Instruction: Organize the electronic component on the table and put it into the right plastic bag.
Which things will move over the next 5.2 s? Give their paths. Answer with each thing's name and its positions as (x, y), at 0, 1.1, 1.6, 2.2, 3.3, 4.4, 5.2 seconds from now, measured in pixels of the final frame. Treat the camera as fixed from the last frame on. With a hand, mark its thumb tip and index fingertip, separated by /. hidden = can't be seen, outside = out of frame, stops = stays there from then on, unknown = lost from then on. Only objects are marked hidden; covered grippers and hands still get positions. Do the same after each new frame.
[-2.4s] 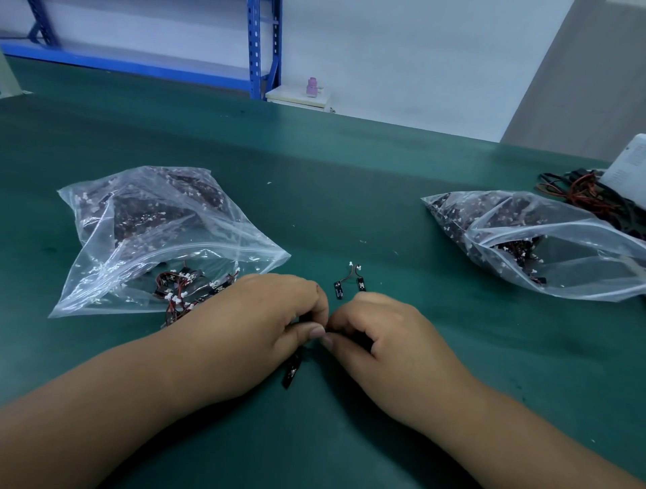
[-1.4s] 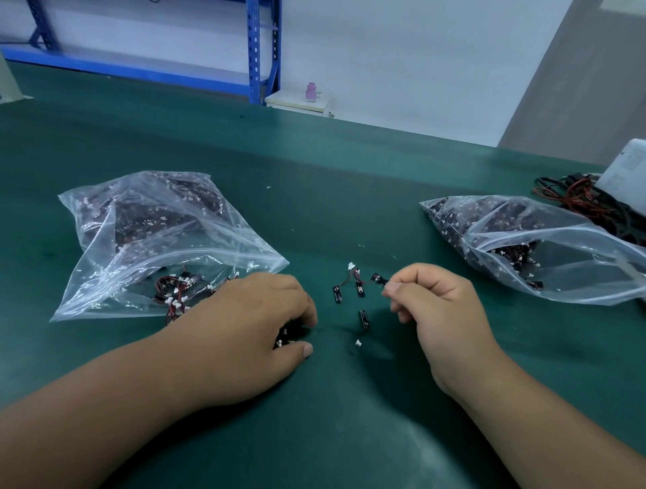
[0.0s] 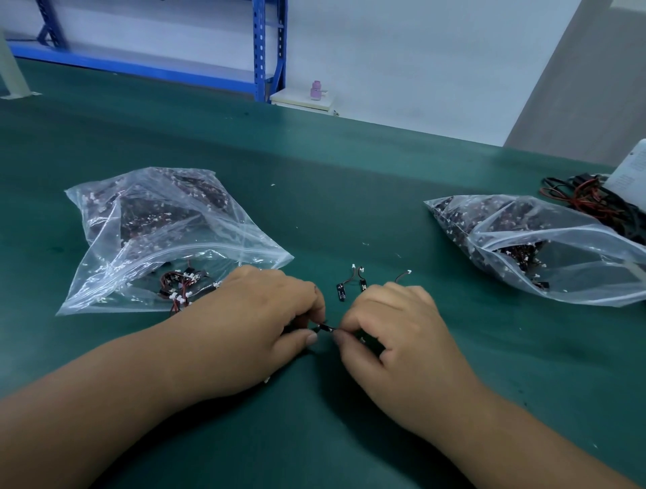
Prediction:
small black wired component: (326, 328) (386, 326) stops
small black wired component: hidden (322, 403) (328, 399) (337, 373) hidden hidden (374, 320)
small black wired component: hidden hidden hidden hidden hidden (342, 311) (387, 284)
left hand: (323, 334)/(320, 325) (318, 330)/(312, 328) (302, 333)/(302, 330) (311, 320)/(309, 317) (328, 319)/(330, 314) (329, 329)/(352, 271) (306, 310)/(331, 284)
right hand: (340, 329)/(351, 343) (405, 290)/(424, 311) (318, 375)/(331, 377) (326, 338)/(330, 330) (318, 343)/(326, 347) (339, 324)/(347, 341) (392, 279)/(397, 299)

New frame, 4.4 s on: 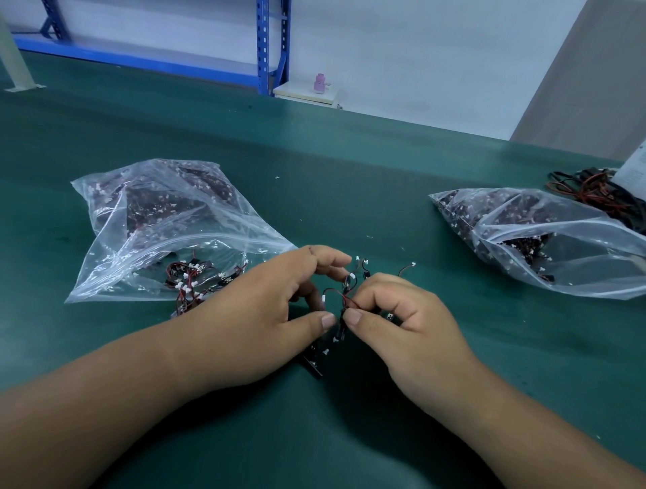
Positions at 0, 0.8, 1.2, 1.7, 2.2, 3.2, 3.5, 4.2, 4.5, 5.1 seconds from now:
small black wired component: hidden (316, 295) (319, 300) (318, 302) (322, 306) (327, 310) stops
small black wired component: (346, 300) (391, 275) (386, 273) (386, 275) (392, 274) (372, 274) (411, 273) (399, 282) (407, 293) (423, 315)
left hand: (333, 319)/(356, 261) (310, 300)/(335, 275) (317, 307)/(337, 284) (317, 308)/(330, 288) (320, 312)/(333, 303) (328, 309)/(355, 283) (324, 303)/(342, 278) (331, 315)/(342, 258) (339, 318)/(339, 260) (341, 363)/(355, 260)
right hand: (343, 313)/(350, 330) (396, 270)/(400, 290) (389, 267)/(384, 276) (389, 274)/(375, 263) (396, 267)/(385, 245) (370, 275)/(361, 247) (419, 280)/(395, 244) (409, 287)/(384, 246) (423, 281)/(410, 263) (433, 304)/(411, 277)

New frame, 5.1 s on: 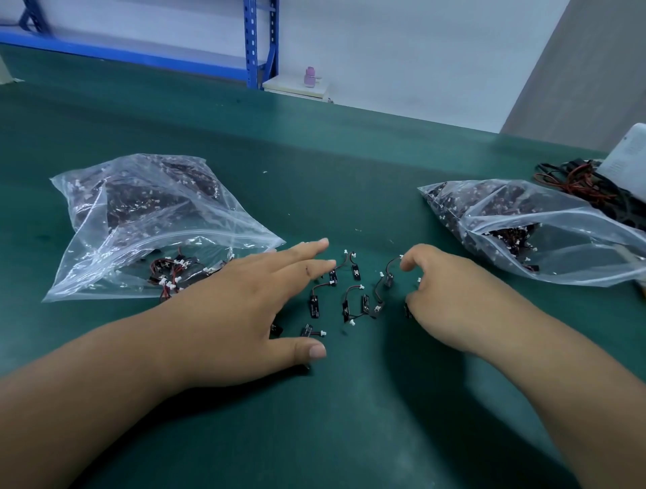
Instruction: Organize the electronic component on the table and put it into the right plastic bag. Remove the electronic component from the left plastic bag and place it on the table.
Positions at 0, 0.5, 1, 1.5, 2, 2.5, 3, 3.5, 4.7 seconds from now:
small black wired component: (307, 331) (312, 337) (314, 332) (398, 285) (406, 292) hidden hidden hidden hidden
left hand: (326, 355)/(340, 253) (312, 355)/(302, 335) (303, 345)/(302, 334) (282, 333)/(286, 333) (268, 317)/(271, 326) (270, 304)/(274, 315) (275, 294)/(270, 305) (277, 296)/(268, 309) (273, 304)/(272, 315)
right hand: (420, 295)/(399, 269) (316, 333)/(323, 322) (341, 327)/(335, 318) (424, 259)/(417, 264) (432, 259)/(425, 263) (402, 258)/(410, 281) (380, 264)/(377, 239) (283, 276)/(283, 254) (446, 287)/(436, 288)

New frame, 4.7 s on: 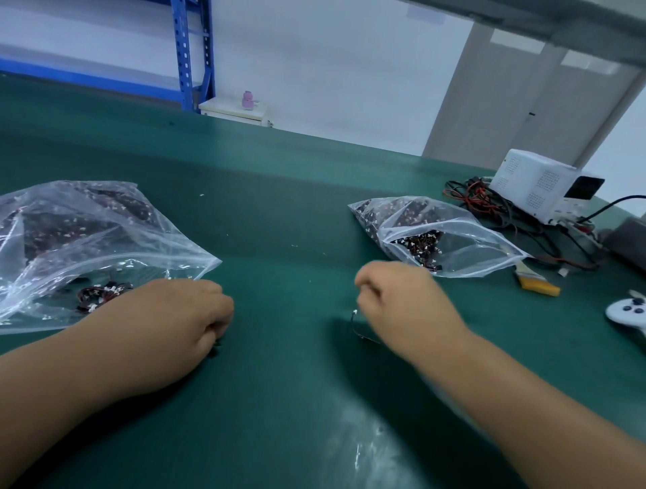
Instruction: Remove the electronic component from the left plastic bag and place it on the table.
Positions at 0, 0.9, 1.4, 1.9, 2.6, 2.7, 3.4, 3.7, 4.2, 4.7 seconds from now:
bunch of black wired components: (103, 295) (103, 295) (103, 295) (103, 295) hidden hidden hidden hidden (139, 328) (164, 333)
left hand: (212, 321)/(211, 331) (212, 325)/(210, 332) (210, 303)/(188, 304) (229, 309)/(240, 312) (178, 295)/(165, 295) (180, 300)/(166, 302) (158, 264)/(141, 256) (162, 259)/(139, 275) (162, 253)/(151, 272) (209, 295)/(180, 296)
right hand: (366, 289)/(359, 291) (391, 236)/(402, 249) (393, 282)/(408, 292) (333, 285)/(331, 284) (260, 314)/(265, 319) (266, 310)/(267, 316) (255, 314)/(252, 314) (254, 317)/(252, 315) (252, 318)/(253, 312) (248, 321)/(250, 311)

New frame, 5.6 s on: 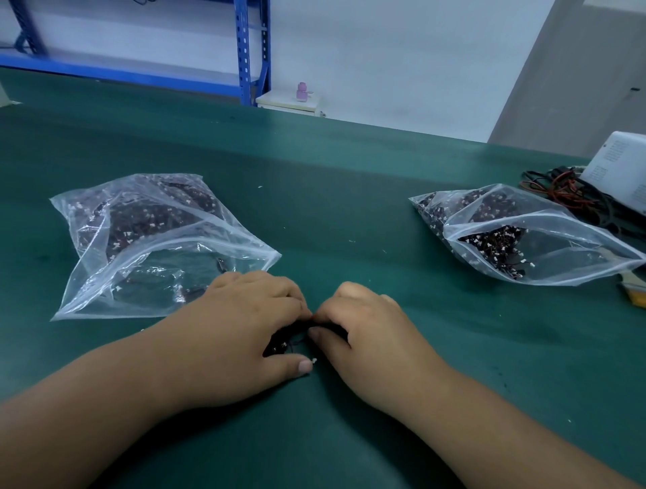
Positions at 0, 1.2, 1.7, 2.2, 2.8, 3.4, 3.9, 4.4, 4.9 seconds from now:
bunch of black wired components: (283, 343) (283, 324) (286, 330) (288, 335) (280, 334) (272, 334) (274, 332) (277, 329) (279, 327)
small black wired component: hidden (308, 322) (319, 295) (352, 293) (355, 297) (355, 297) (355, 297) (354, 302) (348, 292)
small black wired component: hidden hidden (334, 340) (334, 340) (334, 340) (348, 288) hidden hidden hidden
left hand: (316, 363)/(318, 323) (301, 329)/(295, 327) (302, 334)/(306, 318) (312, 345)/(320, 326) (322, 381)/(339, 323) (294, 340)/(283, 334) (302, 321)/(294, 324) (307, 323)/(303, 323) (312, 334)/(303, 318)
right hand: (308, 323)/(309, 329) (326, 317)/(331, 320) (349, 285)/(350, 288) (357, 270)/(358, 252) (390, 270)/(381, 253) (350, 281)/(351, 287) (382, 291)/(362, 283) (338, 310)/(334, 300) (344, 309)/(342, 317)

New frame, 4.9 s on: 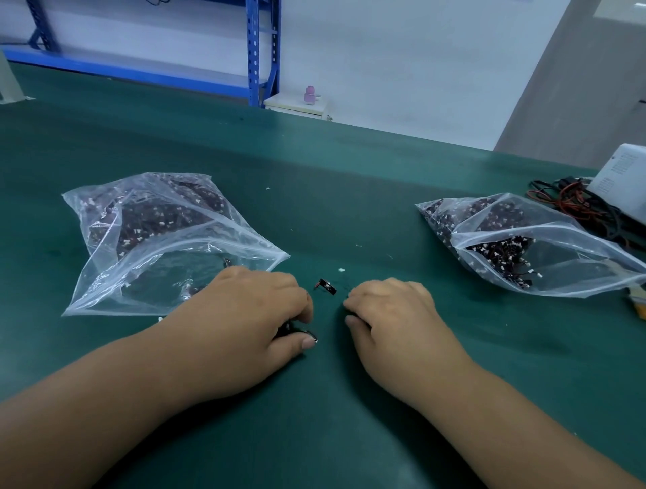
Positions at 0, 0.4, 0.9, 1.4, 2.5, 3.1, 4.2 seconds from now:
bunch of black wired components: (289, 329) (284, 331) (289, 319) (297, 323) (293, 325) (286, 335) (289, 315)
small black wired component: hidden hidden hidden hidden (319, 326) (388, 281) (388, 301)
left hand: (319, 337)/(310, 320) (299, 338)/(301, 322) (306, 319)/(305, 316) (311, 324)/(310, 321) (314, 329)/(306, 326) (300, 345)/(304, 332) (312, 324)/(303, 319)
right hand: (351, 313)/(348, 321) (375, 303)/(373, 307) (371, 297)/(370, 307) (327, 320)/(338, 336) (334, 329)/(342, 347) (408, 273)/(413, 291) (402, 296)/(395, 287)

